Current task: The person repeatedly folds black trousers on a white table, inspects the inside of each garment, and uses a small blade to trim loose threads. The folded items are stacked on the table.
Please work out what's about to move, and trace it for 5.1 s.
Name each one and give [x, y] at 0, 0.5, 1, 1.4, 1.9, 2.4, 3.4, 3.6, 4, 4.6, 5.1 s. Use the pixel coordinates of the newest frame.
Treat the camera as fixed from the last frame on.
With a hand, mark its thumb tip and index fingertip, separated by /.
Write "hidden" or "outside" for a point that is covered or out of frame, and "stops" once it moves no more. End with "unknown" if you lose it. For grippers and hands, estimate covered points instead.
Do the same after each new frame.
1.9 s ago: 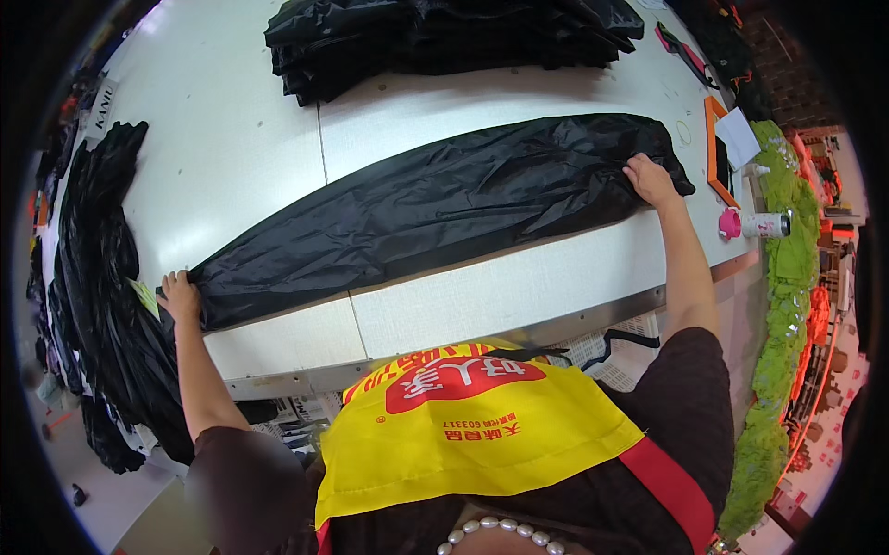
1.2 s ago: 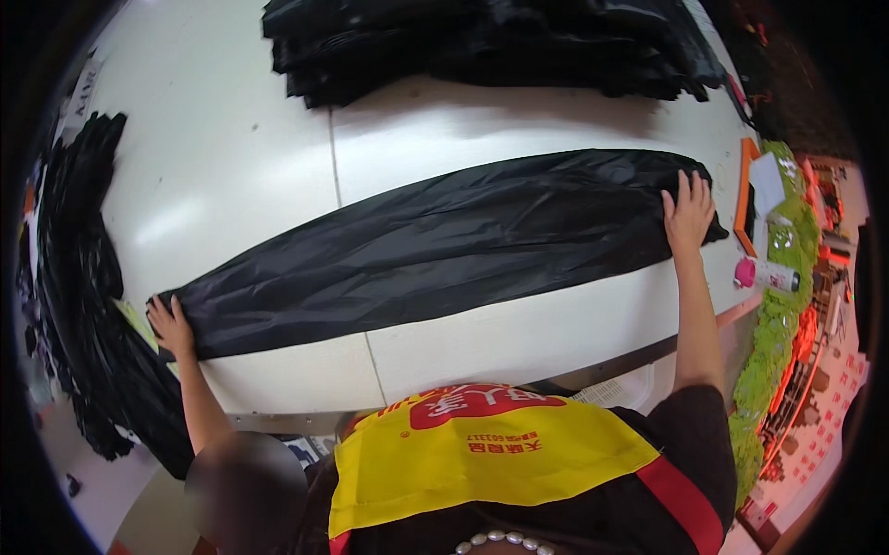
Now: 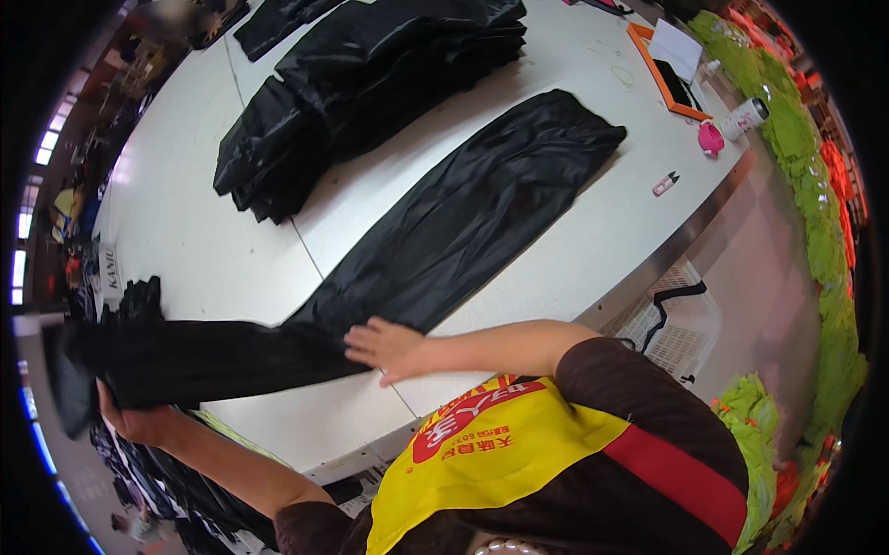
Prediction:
black trousers: [382, 284] [443, 225] [440, 257] [439, 250] [410, 280] [463, 209] [430, 277] [382, 200] outside hidden hidden
left hand: [105, 387]/[102, 350] [537, 194]/[535, 185] [405, 282]/[381, 253] [321, 320]/[288, 318] [284, 318]/[304, 293] [476, 257]/[444, 224] [360, 324]/[377, 310] [276, 340]/[303, 299] [395, 355]/[382, 344] [395, 351]/[386, 343] [200, 472]/[193, 474]
right hand: [383, 384]/[350, 351] [400, 417]/[379, 397] [451, 249]/[448, 225] [496, 152]/[497, 121] [410, 249]/[402, 240] [444, 246]/[422, 247] [494, 222]/[480, 230] [529, 159]/[497, 150] outside [477, 146]/[473, 154] [382, 421]/[360, 410]

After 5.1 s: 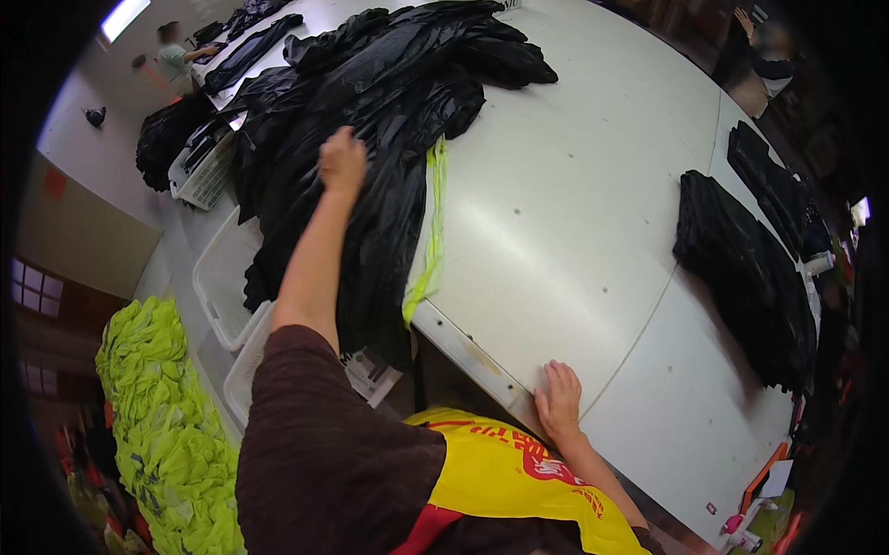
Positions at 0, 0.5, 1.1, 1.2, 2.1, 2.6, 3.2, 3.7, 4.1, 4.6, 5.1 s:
black trousers: [354, 153] [336, 125] [449, 325] [466, 337] [552, 409] [581, 400] [594, 411] [583, 396] stops
pink thread snips: [711, 508] [711, 508] [711, 508] [711, 508] [711, 508] [711, 508] [711, 508] [711, 508] [713, 489] [715, 459] [704, 426]
left hand: [356, 140]/[348, 129] [310, 106]/[307, 113] [601, 506]/[578, 513] [604, 510]/[589, 507] [591, 419]/[572, 367] [600, 430]/[590, 380] [647, 405]/[645, 387] [637, 369]/[633, 352] [624, 348]/[626, 344] [614, 345]/[611, 347] [612, 334]/[608, 339]
right hand: [540, 393]/[549, 370] [528, 390]/[539, 366] [515, 329]/[528, 315] [508, 357]/[512, 336] [597, 456]/[603, 452] [627, 388]/[631, 375] [673, 390]/[676, 386] [708, 410]/[704, 410] [710, 497]/[706, 510] [718, 451]/[713, 443] [692, 389]/[676, 381]

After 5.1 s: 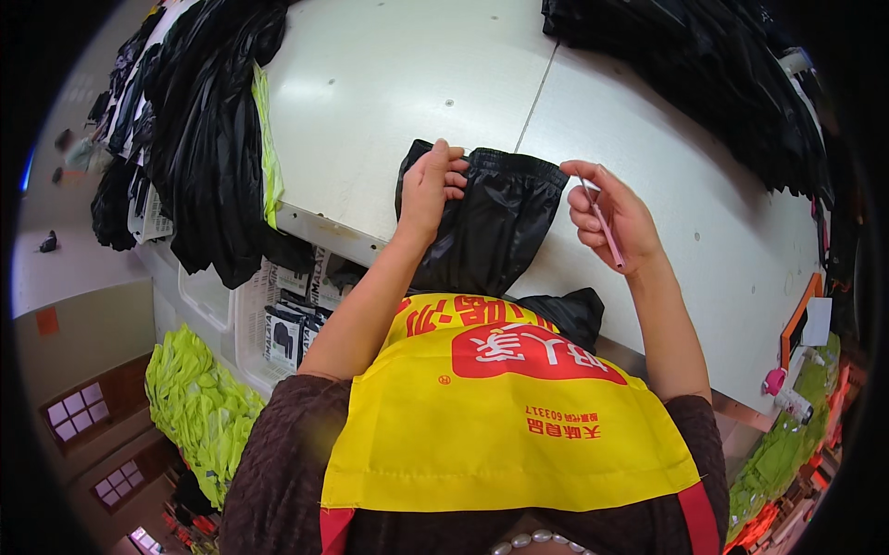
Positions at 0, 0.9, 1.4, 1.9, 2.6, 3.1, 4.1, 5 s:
black trousers: [486, 225] [480, 234] [470, 226] [475, 225] [405, 325] [330, 389] [195, 513] [172, 404]
pink thread snips: [601, 222] [517, 178] [677, 176] [741, 316] stops
left hand: [440, 143]/[460, 152] [467, 148]/[465, 145] [314, 154]/[329, 152] [440, 178]/[442, 154] [324, 327]/[317, 321] [253, 437]/[250, 443] [142, 464]/[115, 470] unknown
right hand: [594, 174]/[564, 170] [514, 182]/[528, 175] [671, 183]/[675, 175] [696, 213]/[707, 204] [497, 365]/[499, 348] [435, 393]/[417, 380] outside unknown

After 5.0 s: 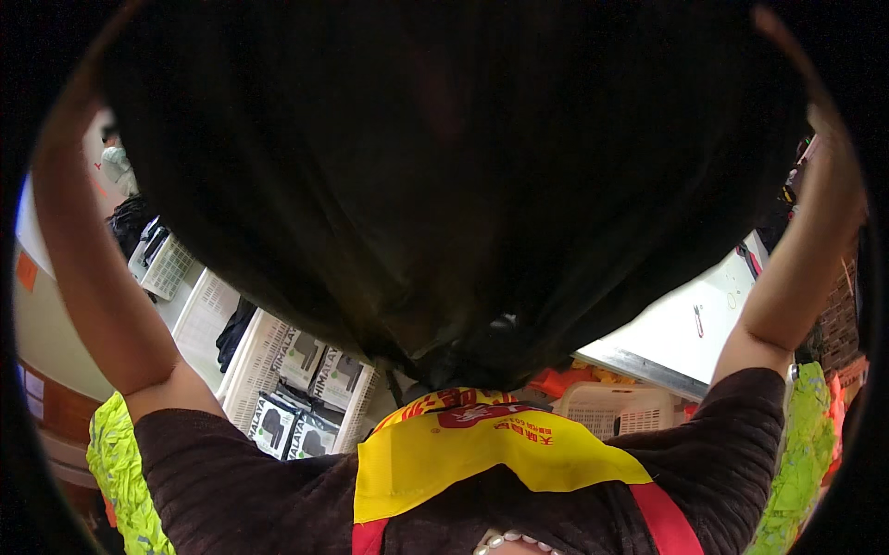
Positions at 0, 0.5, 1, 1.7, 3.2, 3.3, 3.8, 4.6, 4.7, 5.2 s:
black trousers: [451, 194] [448, 220] [429, 284] [511, 239] [431, 223] [439, 207] [531, 234] [580, 251] [571, 253] [558, 258]
pink thread snips: [697, 322] [697, 322] [697, 322] [697, 322] [697, 322] [697, 322] [697, 322] [721, 333] hidden hidden
right hand: [652, 159]/[653, 115] [516, 100]/[520, 93] [476, 190]/[462, 142] [628, 87]/[602, 63] [589, 19]/outside [590, 4]/outside unknown

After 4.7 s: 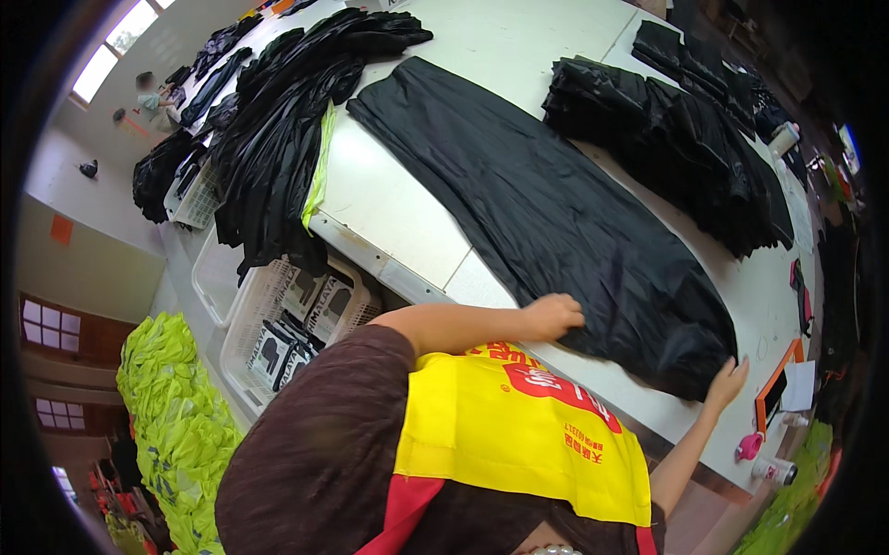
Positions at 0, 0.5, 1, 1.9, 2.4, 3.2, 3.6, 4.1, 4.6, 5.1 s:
black trousers: [556, 222] [537, 223] [504, 198] [560, 244] [564, 237] [548, 261] [536, 264] [547, 251] [539, 241] [532, 220]
left hand: [564, 330]/[578, 326] [429, 194]/[430, 178] [359, 143]/[352, 155] [346, 159]/[343, 164] [318, 137]/[320, 133] [339, 200]/[362, 184] [318, 171]/[324, 171] [357, 137]/[357, 133] [363, 134]/[349, 122] [359, 140]/[325, 134]
right hand: [723, 359]/[735, 353] [597, 359]/[612, 336] [621, 368]/[622, 337] [642, 384]/[669, 360] [649, 385]/[664, 354] [673, 391]/[678, 367] [691, 392]/[687, 382] [696, 345]/[703, 359] [703, 357]/[725, 357] [688, 302]/[700, 293]

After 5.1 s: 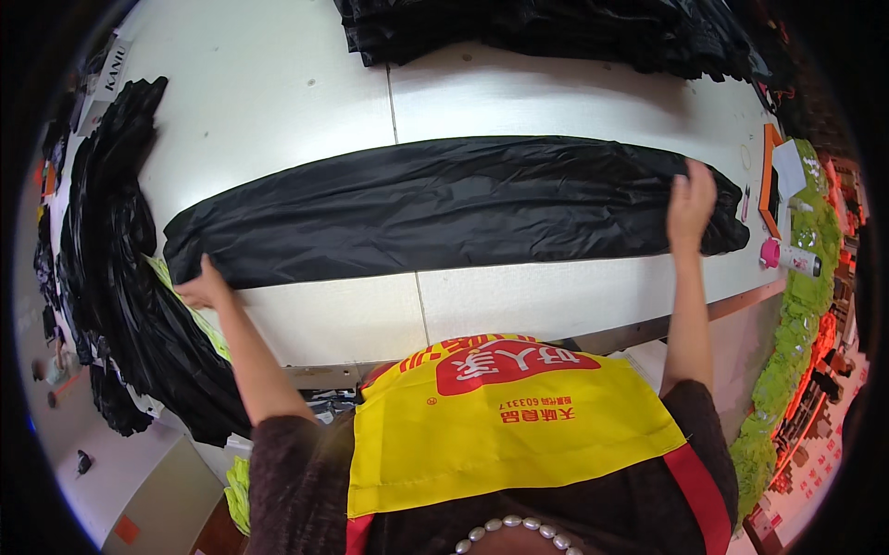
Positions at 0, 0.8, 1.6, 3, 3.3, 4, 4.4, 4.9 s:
black trousers: [458, 208] [468, 229] [600, 225] [537, 226] [534, 228] [605, 215] [601, 218] [537, 224]
left hand: [207, 251]/[178, 282] [80, 145]/[108, 67] [543, 255]/[568, 222] [357, 246]/[325, 234] [350, 260]/[361, 247] [584, 267]/[589, 220] [536, 235]/[528, 202] [482, 212]/[469, 212]
right hand: [679, 183]/[688, 166] [390, 311]/[370, 255] [474, 333]/[464, 314] [639, 184]/[653, 157] [540, 212]/[542, 183] [512, 241]/[502, 240] [690, 220]/[687, 213] [602, 191]/[597, 168]

